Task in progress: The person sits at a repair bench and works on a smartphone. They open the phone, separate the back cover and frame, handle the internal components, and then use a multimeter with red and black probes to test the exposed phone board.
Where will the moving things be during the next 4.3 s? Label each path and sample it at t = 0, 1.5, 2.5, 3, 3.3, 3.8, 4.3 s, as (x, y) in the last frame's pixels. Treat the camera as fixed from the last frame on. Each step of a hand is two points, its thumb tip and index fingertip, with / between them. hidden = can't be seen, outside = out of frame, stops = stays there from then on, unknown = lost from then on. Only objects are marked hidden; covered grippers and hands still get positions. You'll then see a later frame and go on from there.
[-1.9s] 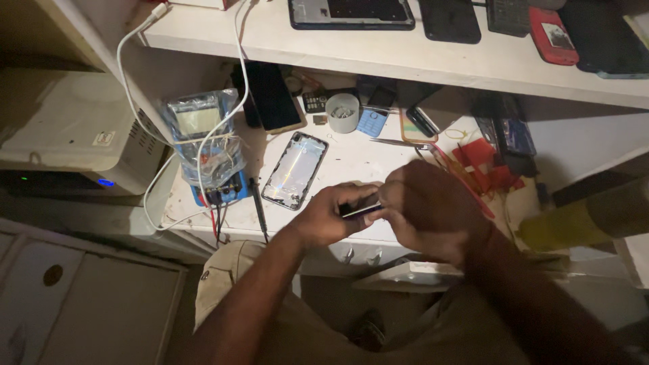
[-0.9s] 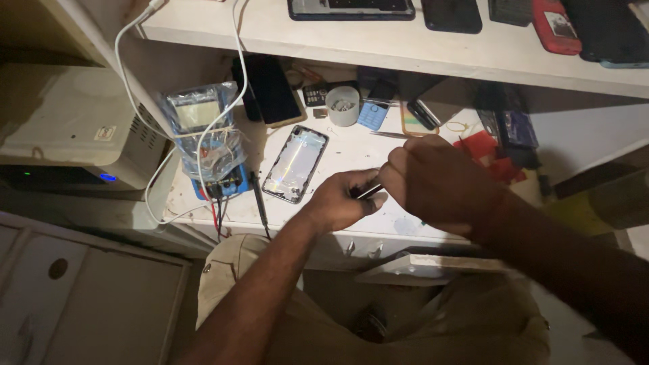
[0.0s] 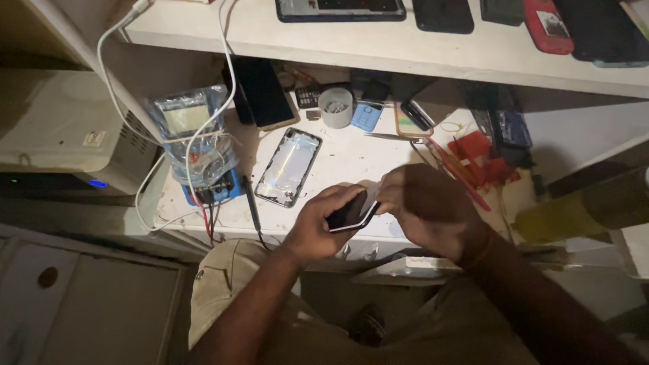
black-screen smartphone with silver edge: (355, 210) (380, 196) (373, 187) (375, 177) (385, 189) (391, 190) (385, 203)
left hand: (361, 227)/(364, 188) (378, 194)/(382, 175) (357, 177)/(360, 168) (363, 162)/(364, 148) (375, 186)/(374, 167) (386, 196)/(390, 183) (360, 199)/(362, 189)
right hand: (384, 204)/(381, 194) (402, 203)/(396, 197) (367, 178)/(373, 169) (379, 162)/(376, 151) (398, 171)/(394, 154) (412, 178)/(405, 180) (426, 175)/(419, 172)

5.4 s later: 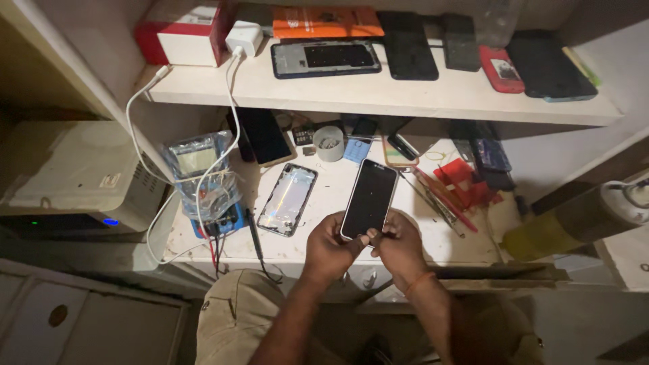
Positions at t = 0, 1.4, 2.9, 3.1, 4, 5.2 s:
black-screen smartphone with silver edge: (369, 200) (393, 205) (414, 207) stops
phone body with exposed board: (287, 200) (287, 200) (349, 212) (348, 212) (339, 213) (339, 216)
phone back cover: (287, 200) (287, 200) (352, 210) (351, 210) (341, 210) (342, 215)
left hand: (365, 239)/(357, 217) (365, 231)/(369, 231) (355, 234)/(340, 208) (356, 238)/(335, 210) (365, 233)/(313, 207) (328, 225)/(325, 221)
right hand: (368, 231)/(371, 216) (418, 227)/(415, 222) (411, 231)/(437, 205) (411, 232)/(435, 207) (340, 260)/(349, 213) (331, 244)/(345, 216)

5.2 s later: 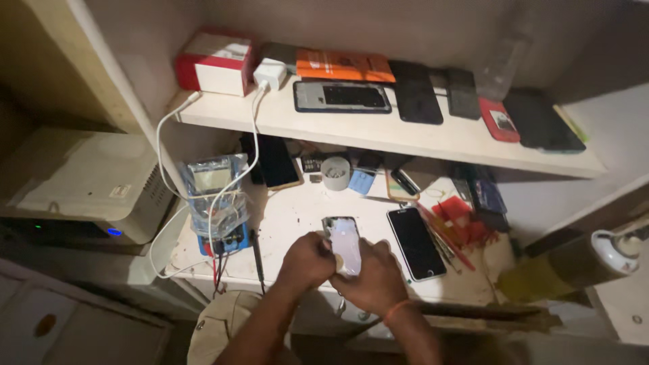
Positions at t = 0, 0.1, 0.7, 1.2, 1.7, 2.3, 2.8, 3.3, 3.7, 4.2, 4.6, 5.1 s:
phone back cover: (346, 245) (346, 245) (347, 245) (346, 242) (375, 236) (378, 240) (377, 240) (378, 241) (379, 243) (381, 241) (385, 239) (445, 237)
left hand: (329, 254)/(326, 250) (330, 254)/(327, 249) (334, 255)/(327, 247) (340, 265)/(319, 231) (345, 265)/(319, 235) (327, 268)/(313, 259) (341, 275)/(314, 257) (331, 264)/(307, 267) (333, 262)/(308, 266) (339, 264)/(319, 234) stops
right hand: (332, 274)/(348, 247) (338, 277)/(355, 250) (339, 279)/(360, 236) (344, 272)/(363, 241) (393, 248)/(390, 255) (394, 252)/(396, 231) (394, 264)/(393, 250) (399, 263)/(399, 245) (403, 265)/(412, 245) (399, 262)/(406, 242) (405, 266)/(406, 260) (457, 269)/(463, 260)

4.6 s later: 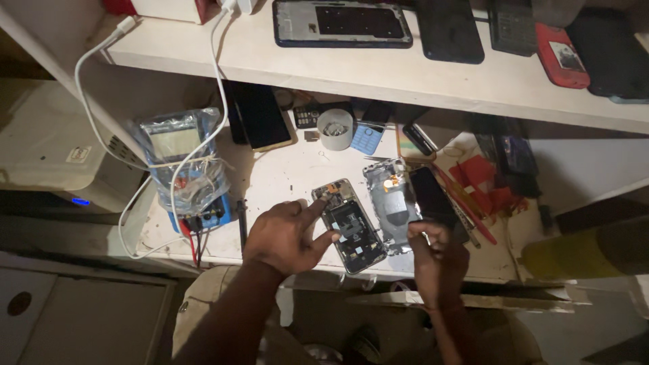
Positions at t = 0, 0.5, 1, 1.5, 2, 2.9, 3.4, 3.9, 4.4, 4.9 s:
phone body with exposed board: (349, 225) (349, 225) (337, 224) (337, 224) (336, 224) (336, 224) (337, 223) (334, 221) stops
phone back cover: (392, 205) (464, 205) (387, 215) (386, 218) (383, 218) (374, 223) (373, 222) (365, 206) stops
left hand: (335, 236)/(320, 200) (335, 236)/(320, 200) (320, 238)/(311, 195) (320, 235)/(314, 193) (320, 234)/(313, 194) (318, 237)/(311, 196) (321, 237)/(315, 197) (311, 229)/(316, 205) (201, 209)/(186, 188) (186, 174)/(170, 185)
right hand: (413, 234)/(415, 228) (475, 241)/(483, 230) (417, 237)/(423, 224) (385, 198)/(377, 192) (386, 184)/(383, 185) (418, 223)/(387, 199) (378, 191)/(380, 178) (343, 245)/(341, 215) stops

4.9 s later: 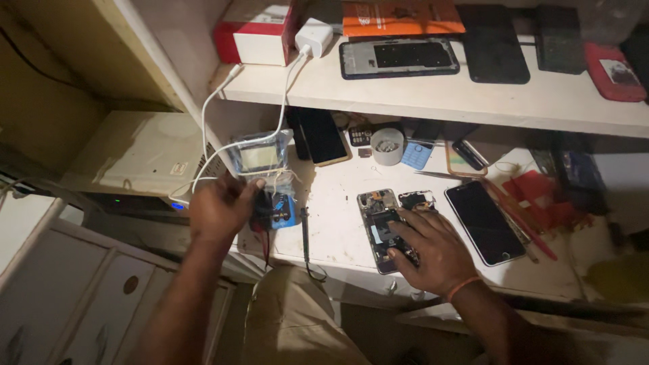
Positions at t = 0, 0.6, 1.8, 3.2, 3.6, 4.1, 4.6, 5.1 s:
red multimeter probe with lead: hidden hidden hidden hidden hidden hidden (261, 258) (279, 263)
left hand: (260, 183)/(247, 193) (258, 224)/(264, 192) (271, 197)/(259, 206) (256, 228)/(250, 215) (301, 263)/(270, 264) (278, 260)/(276, 259) (260, 243)/(267, 246) (261, 239)/(267, 240)
right hand: (395, 252)/(394, 225) (395, 252)/(393, 224) (393, 254)/(392, 226) (394, 253)/(393, 226) (395, 254)/(393, 227) (393, 254)/(393, 228) (394, 252)/(394, 224) (385, 265)/(381, 228)

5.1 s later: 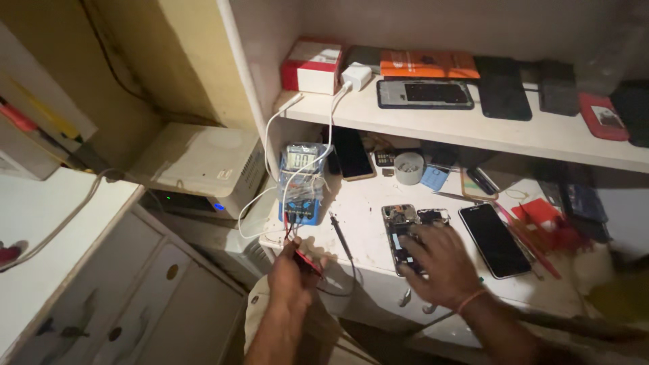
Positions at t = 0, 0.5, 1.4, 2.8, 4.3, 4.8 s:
red multimeter probe with lead: (307, 261) (317, 278) (350, 324) (424, 364) (439, 232) (430, 238)
black multimeter probe with lead: (341, 237) (374, 257) (340, 326) (408, 329) (367, 215) (374, 216)
left hand: (294, 238)/(299, 239) (279, 222)/(285, 228) (275, 261)/(295, 277) (416, 345)/(414, 343) (372, 218)/(368, 214) (385, 225)/(381, 221)
right hand: (403, 269)/(402, 235) (338, 315)/(345, 316) (378, 355)/(379, 334) (436, 345)/(420, 326) (452, 224)/(426, 213) (419, 236)/(424, 229)

